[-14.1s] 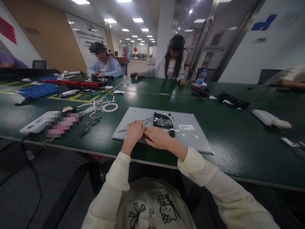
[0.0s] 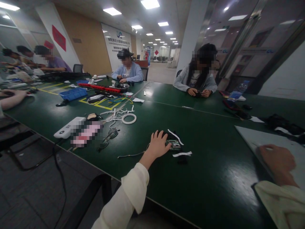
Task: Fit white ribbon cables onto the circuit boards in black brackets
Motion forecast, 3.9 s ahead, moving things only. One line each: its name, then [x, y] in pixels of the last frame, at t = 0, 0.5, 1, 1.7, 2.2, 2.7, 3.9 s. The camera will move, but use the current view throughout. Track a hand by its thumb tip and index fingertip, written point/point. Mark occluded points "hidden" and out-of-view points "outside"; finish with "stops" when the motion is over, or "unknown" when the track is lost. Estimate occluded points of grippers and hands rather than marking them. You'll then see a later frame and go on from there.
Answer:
grey flat display panel: [281, 159] [281, 159] outside [302, 200] [264, 190] [233, 178] [183, 162]
circuit board in black bracket: [173, 144] [171, 145] [171, 146] [170, 147] [170, 146] [166, 128] [189, 154]
short white ribbon cable: [269, 149] [265, 149] [261, 149] [237, 144] [203, 147] [192, 168] [174, 197]
left hand: [172, 144]/[168, 135] [171, 145]/[168, 136] [171, 147]/[167, 136] [172, 158]/[168, 135] [171, 152]/[170, 132] [168, 136]/[161, 119] [187, 165]/[189, 141]
right hand: [261, 146]/[264, 148] [267, 144]/[267, 142] [248, 156]/[261, 149] [232, 152]/[235, 142] [210, 165]/[207, 149] [205, 188]/[195, 168] [184, 214]/[172, 196]

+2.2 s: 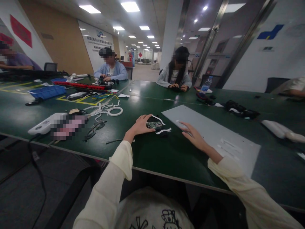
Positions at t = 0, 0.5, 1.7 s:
grey flat display panel: [212, 135] [195, 133] [165, 137]
circuit board in black bracket: [153, 125] [149, 110] [168, 129]
short white ribbon cable: [178, 122] [169, 134] [155, 155]
left hand: [155, 130]/[152, 115] [150, 116]/[144, 103] [167, 137]/[169, 120]
right hand: [183, 133]/[181, 123] [178, 145]/[171, 134] [163, 163]/[154, 154]

